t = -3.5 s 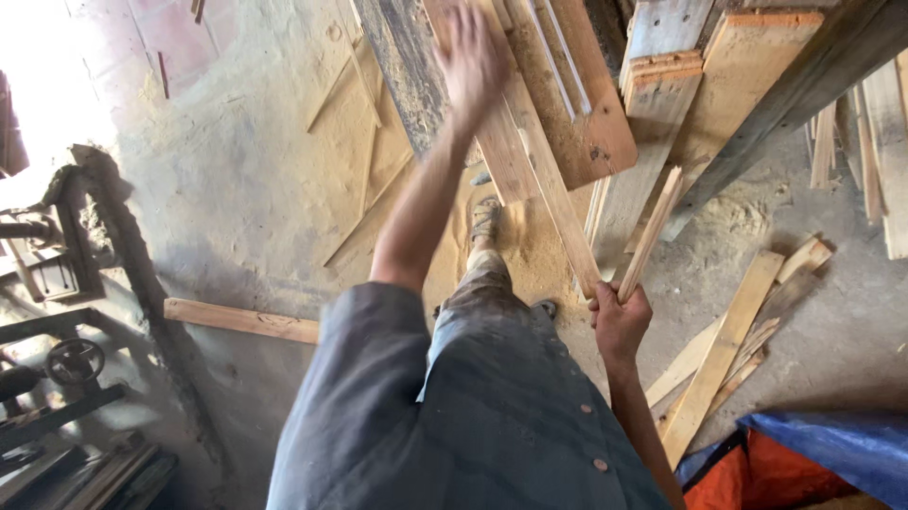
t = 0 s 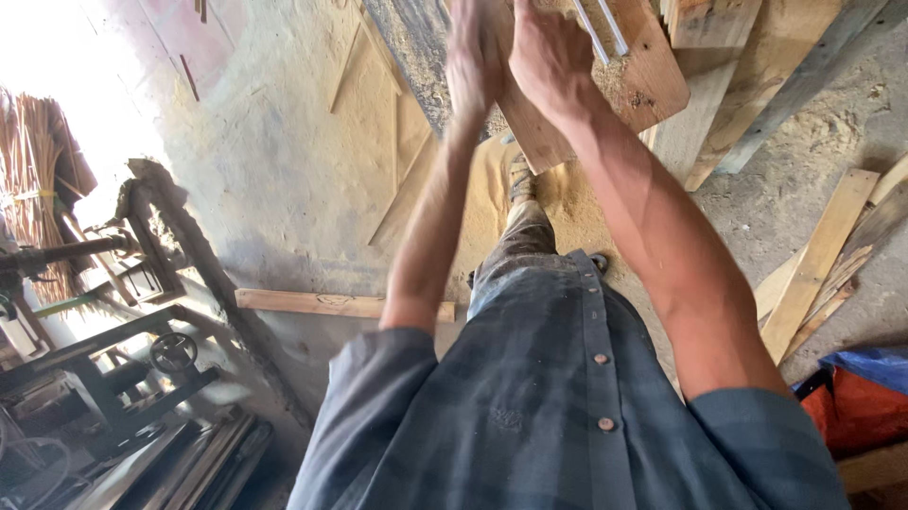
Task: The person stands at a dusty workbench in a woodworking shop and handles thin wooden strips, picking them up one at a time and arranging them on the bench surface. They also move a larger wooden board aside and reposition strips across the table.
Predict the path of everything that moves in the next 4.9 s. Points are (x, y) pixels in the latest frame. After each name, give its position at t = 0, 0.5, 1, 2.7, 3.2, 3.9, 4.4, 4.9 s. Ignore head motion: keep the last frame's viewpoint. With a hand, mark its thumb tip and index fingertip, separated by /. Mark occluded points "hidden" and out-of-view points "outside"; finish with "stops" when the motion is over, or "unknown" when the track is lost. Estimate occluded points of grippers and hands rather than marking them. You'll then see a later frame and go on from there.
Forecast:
short wooden push stick: hidden hidden hidden (804, 400) (810, 313) (818, 474) outside outside
wide pale wooden plank: (695, 91) (695, 91) (695, 91) (695, 91) (787, 431) (563, 271) (599, 327) (620, 403)
left hand: outside (521, 45)/(503, 3) (532, 37)/(515, 3) unknown

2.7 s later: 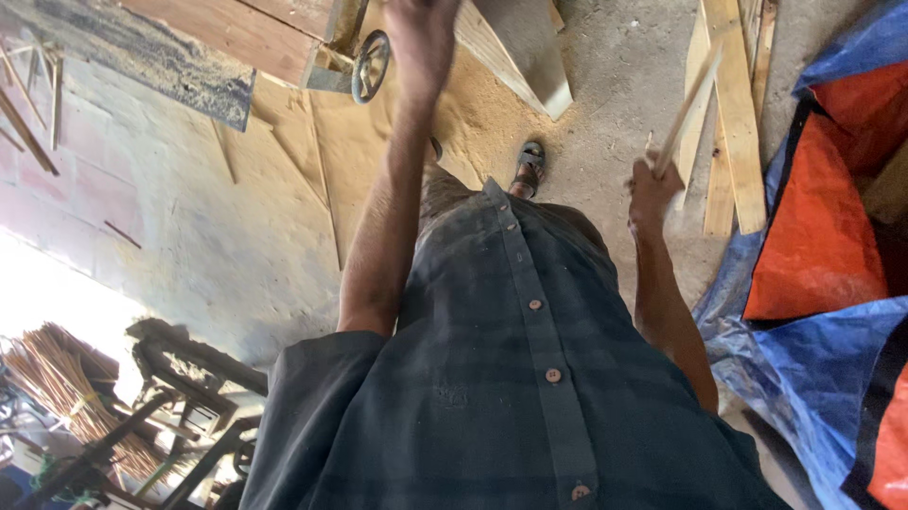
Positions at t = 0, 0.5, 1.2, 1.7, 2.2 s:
short wooden push stick: (685, 112) (557, 15) (709, 160) (798, 245) (825, 195)
wide pale wooden plank: (519, 48) (520, 66) (397, 105) (515, 114) (487, 105)
right hand: (637, 157)/(643, 145) (533, 58)/(547, 61) (635, 159)/(641, 150) (736, 249)/(745, 246) (751, 218)/(760, 218)

